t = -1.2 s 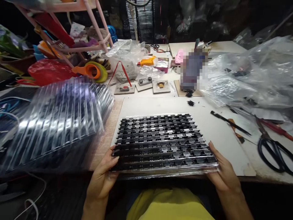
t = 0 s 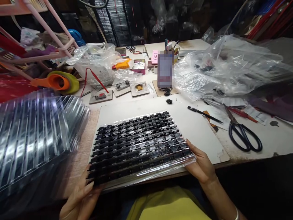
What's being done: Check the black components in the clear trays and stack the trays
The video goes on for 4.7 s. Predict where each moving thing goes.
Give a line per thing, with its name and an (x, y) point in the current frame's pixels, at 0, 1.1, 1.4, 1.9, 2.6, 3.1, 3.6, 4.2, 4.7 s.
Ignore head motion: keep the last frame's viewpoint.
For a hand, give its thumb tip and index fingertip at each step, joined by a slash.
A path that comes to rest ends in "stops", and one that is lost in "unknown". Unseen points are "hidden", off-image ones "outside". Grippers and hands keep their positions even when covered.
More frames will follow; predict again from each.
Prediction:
clear tray of black components: (137, 147) (140, 145) (143, 143) (140, 143) (140, 141) (136, 139) (133, 140) (135, 139) (136, 141)
left hand: (92, 182)/(87, 161) (91, 179)/(89, 160) (94, 179)/(94, 156) (94, 182)/(93, 158) (95, 177)/(93, 156) (82, 175)/(86, 155) (87, 177)/(86, 160) (85, 176)/(86, 163) (80, 178)/(88, 171)
right hand: (185, 140)/(178, 136) (184, 139)/(178, 135) (187, 141)/(179, 134) (191, 144)/(183, 135) (188, 141)/(181, 134) (187, 140)/(181, 133) (185, 141)/(180, 137) (185, 142)/(179, 137) (186, 143)/(180, 138)

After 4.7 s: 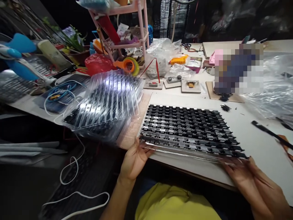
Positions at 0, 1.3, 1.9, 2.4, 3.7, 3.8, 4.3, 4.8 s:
clear tray of black components: (188, 129) (189, 128) (189, 127) (188, 126) (194, 123) stops
right hand: (246, 156)/(239, 147) (249, 156)/(244, 157) (252, 155)/(245, 157) (259, 155)/(244, 154) (285, 151)/(252, 152) (287, 151)/(252, 152) (279, 150)/(252, 153) (265, 156)/(244, 156)

